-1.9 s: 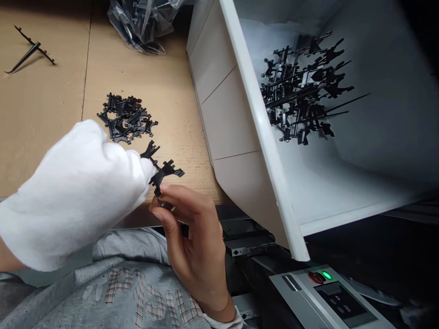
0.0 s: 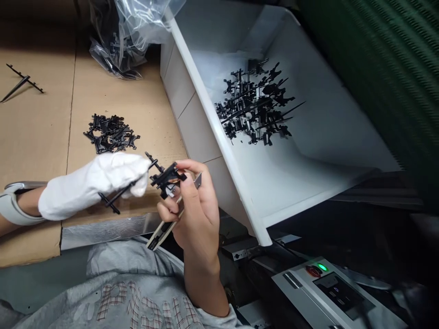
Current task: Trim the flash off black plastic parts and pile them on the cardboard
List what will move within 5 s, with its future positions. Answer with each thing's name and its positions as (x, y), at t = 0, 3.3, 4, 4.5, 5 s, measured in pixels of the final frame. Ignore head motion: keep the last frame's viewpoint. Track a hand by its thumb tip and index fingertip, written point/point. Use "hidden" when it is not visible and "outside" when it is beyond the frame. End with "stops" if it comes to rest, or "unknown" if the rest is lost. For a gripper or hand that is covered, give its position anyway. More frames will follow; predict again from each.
craft knife: (171, 218) hidden (163, 163) (169, 175) (169, 176)
black H-shaped plastic part: (169, 176) hidden (150, 181) stops
black H-shaped plastic part: (165, 185) hidden (148, 185) stops

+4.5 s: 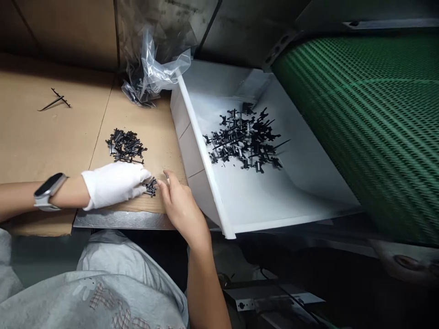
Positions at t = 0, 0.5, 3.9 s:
craft knife: (167, 181) (167, 183) (155, 203)
right hand: (162, 179)/(157, 174) (164, 188)/(160, 179) (158, 210)/(149, 188)

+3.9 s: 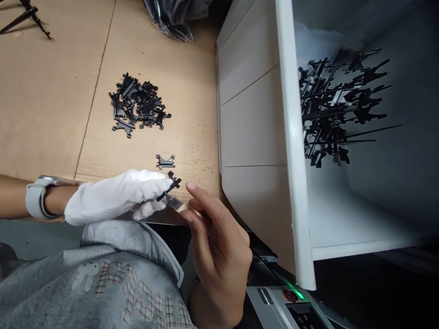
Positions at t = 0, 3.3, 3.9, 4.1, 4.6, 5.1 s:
craft knife: (180, 207) (171, 200) (170, 198) (173, 200) stops
right hand: (181, 212)/(175, 185) (161, 204)/(171, 181) (160, 201)/(168, 186) (160, 204)/(167, 187) stops

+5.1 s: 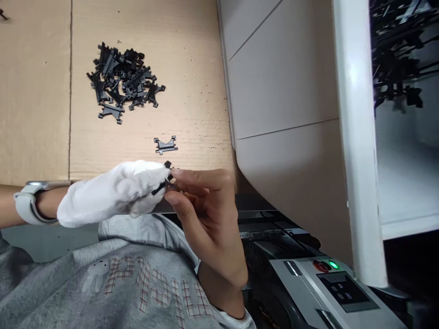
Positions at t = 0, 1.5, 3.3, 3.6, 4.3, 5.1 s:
craft knife: (174, 187) (171, 187) (189, 198) (185, 203) (179, 202) (179, 208)
left hand: (165, 186)/(146, 200) (162, 185)/(139, 206) (169, 186)/(149, 203) unknown
right hand: (161, 196)/(165, 174) (163, 196)/(168, 175) (157, 183)/(185, 162) (144, 205)/(177, 165) (159, 186)/(173, 164) (168, 190)/(169, 176)

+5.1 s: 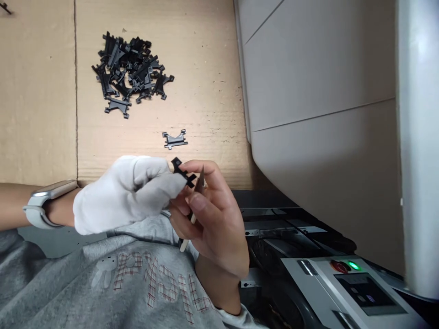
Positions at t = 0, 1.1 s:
craft knife: (193, 207) (208, 197)
left hand: (190, 187)/(161, 205) (181, 173)/(163, 200)
right hand: (181, 188)/(181, 172) (193, 200)/(214, 202)

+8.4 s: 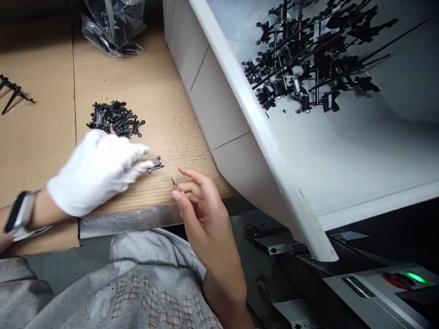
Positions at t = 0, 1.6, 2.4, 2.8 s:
craft knife: (177, 188) (162, 208) (158, 205) (158, 210)
black H-shaped plastic part: (155, 165) (155, 200) (152, 200) (149, 201)
left hand: (145, 157)/(137, 152) (163, 198)/(147, 198) (160, 202)/(148, 208) (173, 192)/(152, 210)
right hand: (173, 190)/(173, 171) (153, 213)/(153, 179) (152, 207)/(140, 181) (150, 212)/(142, 180)

